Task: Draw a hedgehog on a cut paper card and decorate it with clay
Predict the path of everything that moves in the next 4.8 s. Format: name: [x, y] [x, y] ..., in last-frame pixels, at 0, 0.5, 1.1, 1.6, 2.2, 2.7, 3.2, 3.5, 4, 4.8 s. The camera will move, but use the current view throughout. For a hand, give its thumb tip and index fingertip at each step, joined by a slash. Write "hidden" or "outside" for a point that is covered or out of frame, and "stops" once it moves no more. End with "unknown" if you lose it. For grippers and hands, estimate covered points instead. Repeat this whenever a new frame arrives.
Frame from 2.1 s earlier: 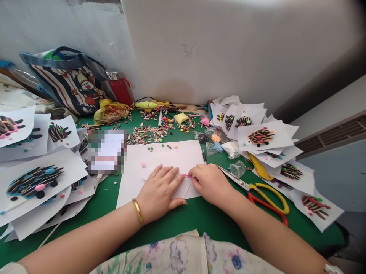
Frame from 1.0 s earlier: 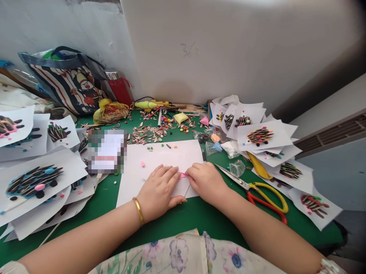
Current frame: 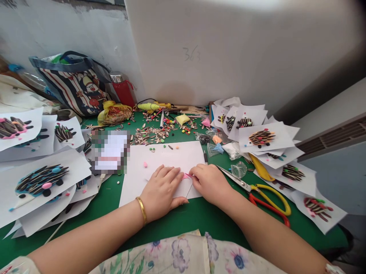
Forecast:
pink plastic clay sculpting tool: [188, 175] [189, 175] [187, 176] [187, 175] [186, 175] [188, 171] [183, 169] [187, 166] [188, 173] [191, 170]
right hand: [194, 175]/[191, 177] [195, 176]/[192, 177] [194, 178]/[193, 180] [192, 175]/[190, 177] [191, 175]/[188, 177] [193, 172]/[192, 175] [187, 171]/[183, 170] [192, 168]/[188, 168] [191, 172]/[188, 174] [195, 170]/[192, 172]

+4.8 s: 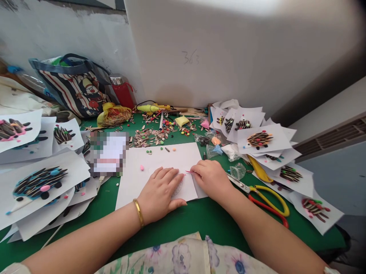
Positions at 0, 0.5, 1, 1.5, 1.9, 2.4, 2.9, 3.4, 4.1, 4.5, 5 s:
pink plastic clay sculpting tool: [190, 172] [190, 173] [187, 175] [188, 174] [188, 175] [189, 170] [188, 171] [190, 169] [192, 161] [192, 155] [196, 158]
left hand: [187, 204]/[184, 176] [187, 203]/[183, 176] [188, 202]/[184, 175] [189, 202]/[186, 175] [188, 202]/[185, 175] [187, 199]/[184, 176] [188, 200]/[185, 176] [186, 196]/[183, 173] [188, 203]/[183, 174] [172, 190]/[174, 170] [163, 205]/[164, 179]
right hand: [194, 171]/[191, 173] [195, 170]/[191, 173] [190, 171]/[189, 173] [191, 170]/[189, 174] [194, 170]/[189, 174] [195, 169]/[191, 171] [193, 170]/[191, 172] [197, 168]/[193, 169] [201, 167]/[192, 162] [203, 164]/[193, 156] [195, 179]/[195, 171]

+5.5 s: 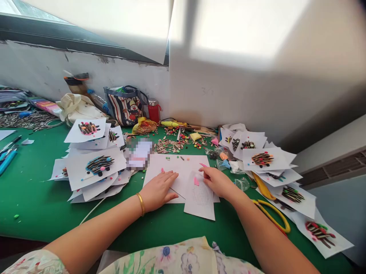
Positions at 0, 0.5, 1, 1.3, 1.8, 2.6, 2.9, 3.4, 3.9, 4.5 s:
white paper card with hedgehog sketch and pink clay: [200, 194] [192, 194] [188, 192] [188, 190] [188, 189] [188, 187] [188, 185] [190, 185] [190, 183] [188, 181]
left hand: [177, 195]/[179, 175] [158, 168]/[155, 155] [173, 193]/[180, 176] [174, 195]/[180, 174] [173, 195]/[180, 181] [174, 194]/[182, 185] [170, 179]/[167, 179] [179, 182]/[181, 176] [183, 179]/[188, 171] [180, 178]/[183, 173]
right hand: [205, 179]/[199, 172] [187, 173]/[176, 169] [190, 201]/[188, 181] [193, 203]/[184, 180] [194, 192]/[188, 174] [194, 179]/[186, 173] [194, 179]/[187, 171] [193, 179]/[188, 171] [193, 176]/[187, 171] [195, 177]/[191, 171]

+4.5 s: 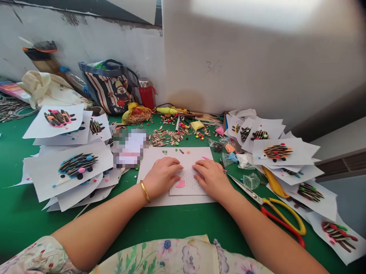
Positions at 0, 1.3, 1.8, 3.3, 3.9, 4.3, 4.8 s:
left hand: [179, 177]/[183, 170] [179, 185]/[184, 178] [180, 183]/[184, 177] [186, 180]/[184, 175] [187, 183]/[186, 176] [184, 188]/[183, 186] [181, 191]/[185, 186]

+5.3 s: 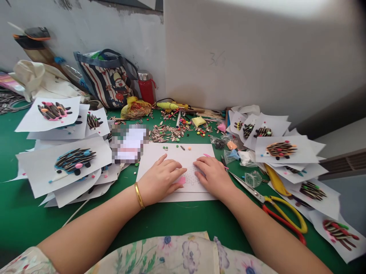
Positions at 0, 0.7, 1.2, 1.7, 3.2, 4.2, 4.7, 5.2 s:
left hand: [182, 184]/[187, 172] [162, 169]/[157, 153] [159, 167]/[152, 150] [174, 175]/[170, 158] [176, 159]/[172, 144] [165, 125]/[156, 119] [178, 150]/[172, 134] [171, 153]/[165, 138]

